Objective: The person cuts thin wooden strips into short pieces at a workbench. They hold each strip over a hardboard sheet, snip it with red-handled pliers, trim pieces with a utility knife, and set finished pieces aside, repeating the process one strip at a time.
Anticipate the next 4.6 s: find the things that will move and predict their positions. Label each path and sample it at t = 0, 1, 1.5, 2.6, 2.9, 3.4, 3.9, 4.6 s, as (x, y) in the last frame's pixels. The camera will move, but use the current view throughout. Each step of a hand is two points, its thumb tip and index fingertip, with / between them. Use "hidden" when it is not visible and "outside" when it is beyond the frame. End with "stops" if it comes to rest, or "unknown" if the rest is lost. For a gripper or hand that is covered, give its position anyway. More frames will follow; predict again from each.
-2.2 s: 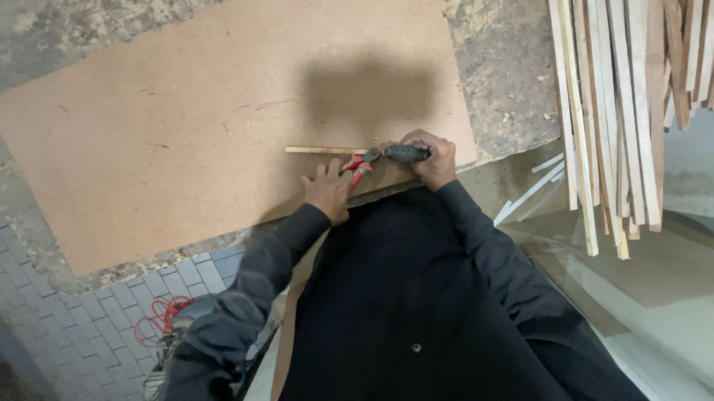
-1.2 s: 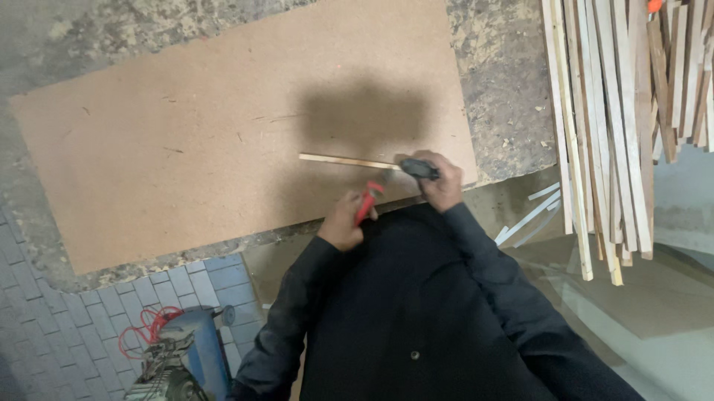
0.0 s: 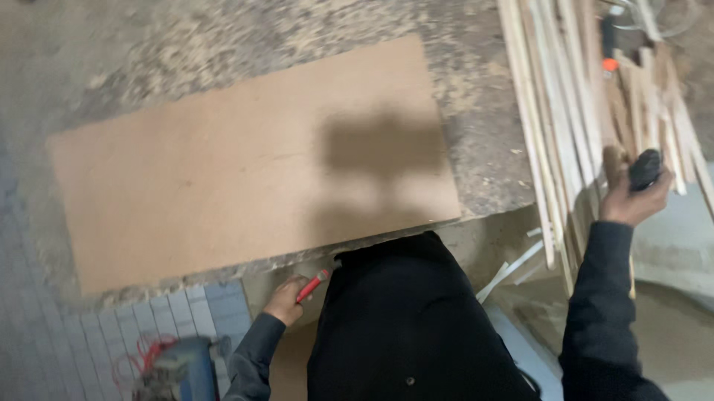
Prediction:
red-handled pliers: (318, 280) (316, 268) (374, 195) (406, 160) (388, 158) (377, 209) (369, 174) (350, 129)
black-handled screwdriver: (644, 172) (426, 177) (421, 185) (414, 188) (413, 199) (427, 167) (417, 150) (409, 155)
large brown hardboard sheet: (262, 169) (262, 169) (262, 169) (262, 169) (262, 169) (263, 168) (261, 158) (290, 143)
left hand: (299, 293)/(311, 285) (314, 302)/(318, 277) (362, 221)/(360, 185) (397, 166)/(401, 147) (386, 180)/(385, 153) (387, 236)/(366, 193) (395, 213)/(359, 178) (365, 164)/(346, 134)
right hand: (621, 169)/(645, 158) (420, 186)/(422, 156) (417, 197)/(418, 180) (411, 203)/(415, 192) (407, 205)/(412, 192) (422, 178)/(429, 153) (411, 163)/(413, 121) (408, 171)/(409, 144)

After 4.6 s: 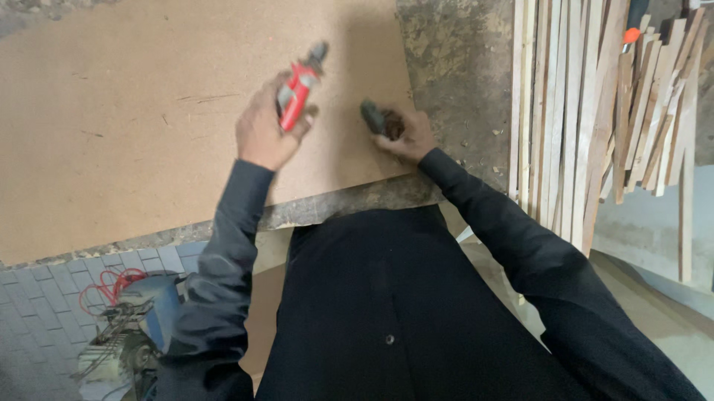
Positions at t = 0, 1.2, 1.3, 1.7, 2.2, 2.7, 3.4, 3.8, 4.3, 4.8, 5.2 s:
red-handled pliers: (301, 84) (320, 95) (323, 92) (336, 90) (365, 109) (312, 32) (373, 117) (320, 61) (336, 95) (362, 127) (345, 135)
black-handled screwdriver: (375, 120) (391, 129) (391, 130) (387, 131) (382, 133) (381, 135) (383, 142) (381, 150) (386, 135) (381, 146) (384, 138)
left hand: (319, 130)/(295, 90) (328, 125)/(306, 94) (332, 123)/(308, 91) (337, 118)/(318, 79) (343, 132)/(350, 96) (326, 69)/(297, 16) (328, 85)/(322, 73) (334, 99)/(327, 70) (332, 140)/(328, 80) (338, 153)/(343, 107) (341, 172)/(335, 117)
right hand: (372, 140)/(376, 106) (384, 146)/(387, 117) (385, 149)/(387, 122) (382, 150)/(385, 122) (377, 148)/(381, 124) (377, 153)/(382, 129) (378, 159)/(383, 138) (378, 164)/(382, 142) (382, 152)/(386, 126) (380, 163)/(382, 131) (378, 159)/(380, 129)

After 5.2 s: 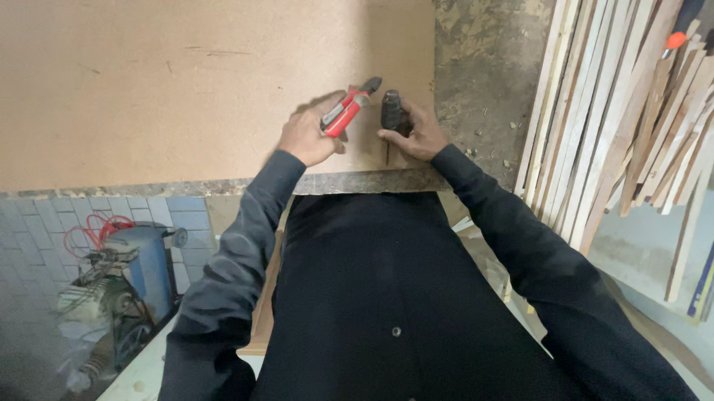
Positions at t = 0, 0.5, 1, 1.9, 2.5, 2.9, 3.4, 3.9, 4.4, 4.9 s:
red-handled pliers: (350, 106) (258, 114) (231, 122) (244, 111) (245, 111) (243, 108) (238, 111) (271, 119) (271, 103) (271, 88)
black-handled screwdriver: (390, 115) (324, 119) (303, 130) (302, 138) (289, 142) (297, 142) (294, 139) (294, 142) (289, 137) (281, 135)
left hand: (341, 145)/(342, 85) (274, 157)/(252, 106) (237, 162)/(223, 119) (243, 152)/(234, 104) (243, 150)/(235, 105) (241, 147)/(234, 103) (239, 147)/(231, 98) (241, 140)/(257, 95) (233, 74)/(233, 76) (241, 116)/(256, 82)
right hand: (381, 136)/(388, 105) (320, 143)/(330, 104) (295, 145)/(305, 123) (294, 153)/(302, 137) (287, 156)/(289, 141) (291, 157)/(293, 142) (290, 154)/(295, 142) (290, 156)/(294, 137) (284, 155)/(287, 130) (276, 150)/(280, 132)

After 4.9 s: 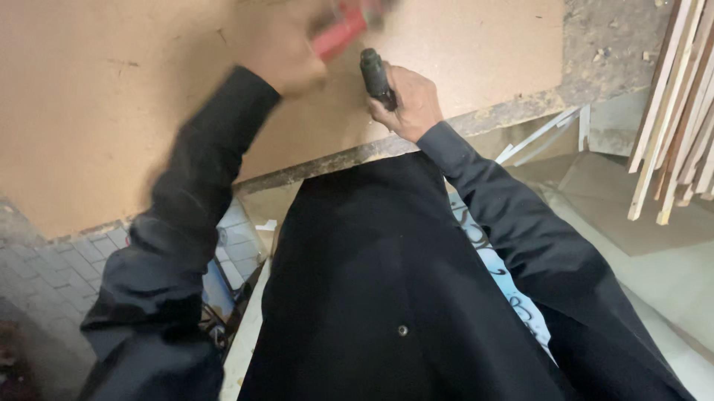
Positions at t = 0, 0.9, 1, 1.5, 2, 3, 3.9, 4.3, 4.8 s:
red-handled pliers: (351, 21) outside outside (286, 45) (274, 71) (184, 134) (197, 62) (134, 49) (166, 184)
black-handled screwdriver: (377, 80) (368, 87) (369, 88) (374, 94) (446, 83) (252, 123) (241, 124) (240, 135) (238, 103)
left hand: (321, 69)/(330, 19) (314, 54)/(302, 37) (321, 63)/(305, 37) (286, 86)/(275, 52) (285, 127)/(249, 90) (203, 177)/(173, 133) (182, 89)/(178, 68) (171, 90)/(158, 78) (188, 216)/(146, 171)
right hand: (372, 101)/(378, 76) (368, 101)/(378, 79) (367, 102)/(378, 84) (375, 116)/(378, 81) (435, 104)/(441, 75) (248, 142)/(244, 109) (241, 146)/(239, 115) (243, 152)/(237, 122) (230, 121)/(231, 93)

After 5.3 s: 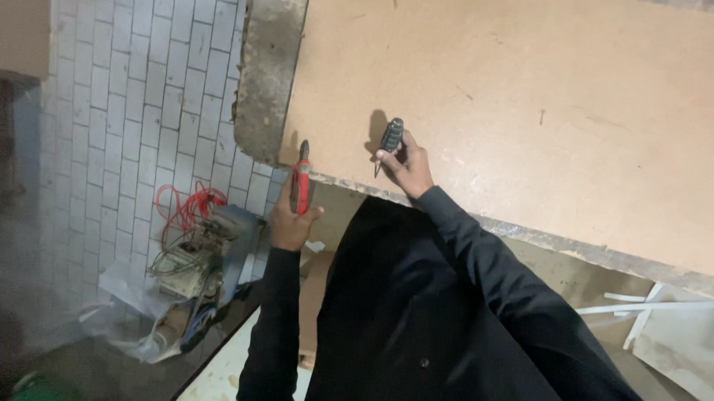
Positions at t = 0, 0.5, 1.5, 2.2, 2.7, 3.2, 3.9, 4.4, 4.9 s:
red-handled pliers: (301, 176) (302, 135) (329, 122) (356, 145) (327, 82) (322, 95) (323, 116) (358, 122) (346, 95)
black-handled screwdriver: (390, 139) (380, 147) (370, 153) (359, 168) (379, 154) (380, 159) (372, 157) stops
left hand: (322, 210)/(293, 171) (310, 175)/(294, 128) (317, 158)/(321, 108) (343, 139)/(357, 119) (317, 122)/(325, 61) (312, 138)/(314, 84) (312, 152)/(321, 101) (336, 135)/(347, 113) (354, 120)/(361, 106)
right hand: (379, 152)/(386, 137) (368, 157)/(374, 146) (360, 166)/(366, 151) (356, 164)/(367, 140) (365, 166)/(375, 149) (366, 170)/(375, 157) (361, 171)/(370, 160) (361, 169)/(371, 154) (362, 169)/(373, 151)

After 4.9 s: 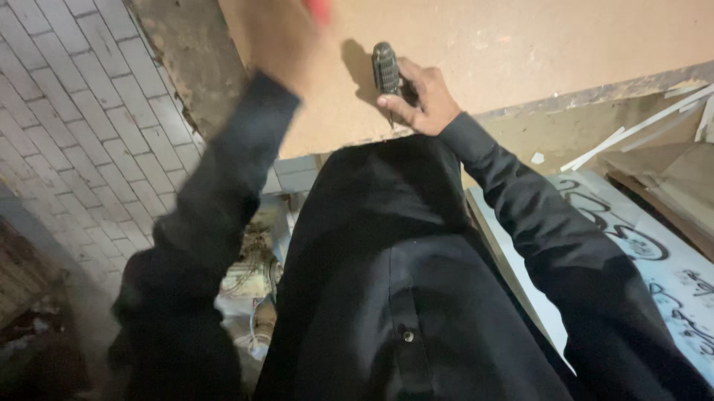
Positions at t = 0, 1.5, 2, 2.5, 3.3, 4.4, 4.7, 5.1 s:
red-handled pliers: (319, 9) hidden (371, 69) (347, 112) outside outside outside outside
black-handled screwdriver: (386, 74) (390, 75) (385, 98) (403, 59) (378, 21) (375, 27) stops
large brown hardboard sheet: (485, 27) (485, 27) (485, 27) outside outside stops
right hand: (382, 102)/(384, 70) (387, 102)/(391, 75) (388, 113)/(392, 89) (394, 85)/(399, 56) (366, 49)/(378, 25) (366, 56)/(374, 33) stops

